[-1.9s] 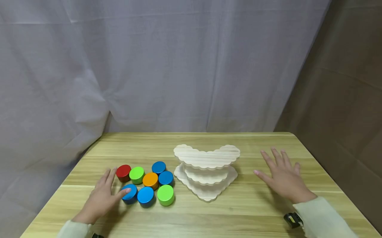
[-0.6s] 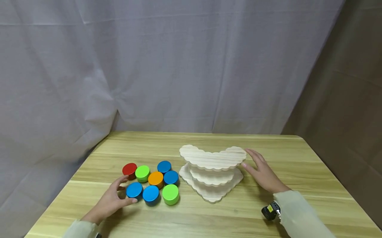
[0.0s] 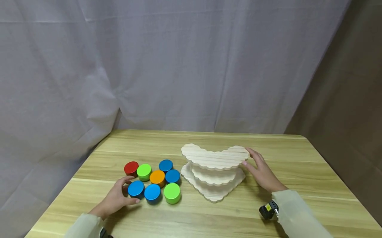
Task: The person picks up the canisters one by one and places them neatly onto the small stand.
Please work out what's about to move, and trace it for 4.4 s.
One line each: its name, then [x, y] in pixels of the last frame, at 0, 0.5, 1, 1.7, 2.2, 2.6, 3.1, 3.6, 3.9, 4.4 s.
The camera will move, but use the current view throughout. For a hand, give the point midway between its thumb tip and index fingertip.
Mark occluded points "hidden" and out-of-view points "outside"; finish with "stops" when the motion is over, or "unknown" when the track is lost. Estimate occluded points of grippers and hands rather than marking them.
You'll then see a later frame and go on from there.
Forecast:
blue canister: [136, 190] [136, 189] [136, 190] [130, 176] [143, 167] [154, 162] [171, 155] [190, 149] [201, 146] [218, 144]
left hand: [145, 188] [146, 189] [146, 190] [140, 176] [152, 166] [163, 162] [179, 154] [199, 149] [208, 146] [226, 144]

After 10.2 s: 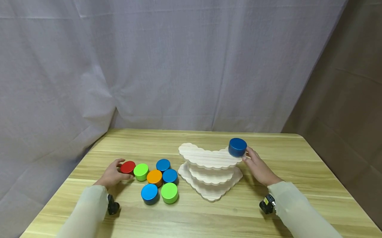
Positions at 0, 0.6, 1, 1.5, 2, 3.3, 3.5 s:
red canister: [128, 169] [128, 169] [122, 163] [123, 157] [136, 149] [198, 147] [206, 148]
left hand: [136, 168] [137, 169] [131, 163] [132, 157] [144, 149] [205, 148] [213, 149]

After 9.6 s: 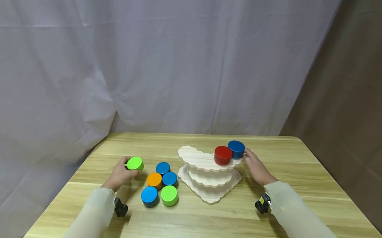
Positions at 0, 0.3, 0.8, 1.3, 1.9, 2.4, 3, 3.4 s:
green canister: [135, 165] [136, 160] [146, 155] [161, 153] [178, 153] [192, 152] [202, 153] [205, 154]
left hand: [144, 165] [145, 161] [155, 156] [170, 153] [187, 152] [201, 153] [209, 155] [213, 156]

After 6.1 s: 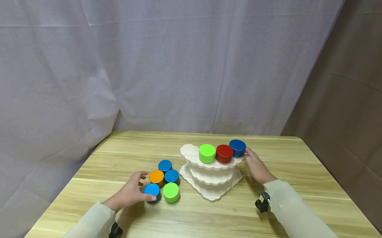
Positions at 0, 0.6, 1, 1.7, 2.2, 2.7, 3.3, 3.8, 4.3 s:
blue canister: [152, 192] [152, 192] [152, 193] [149, 190] [142, 178] [146, 162] [158, 152] [169, 146] [180, 145]
left hand: [159, 184] [160, 193] [162, 193] [158, 191] [151, 179] [154, 163] [165, 152] [177, 148] [188, 145]

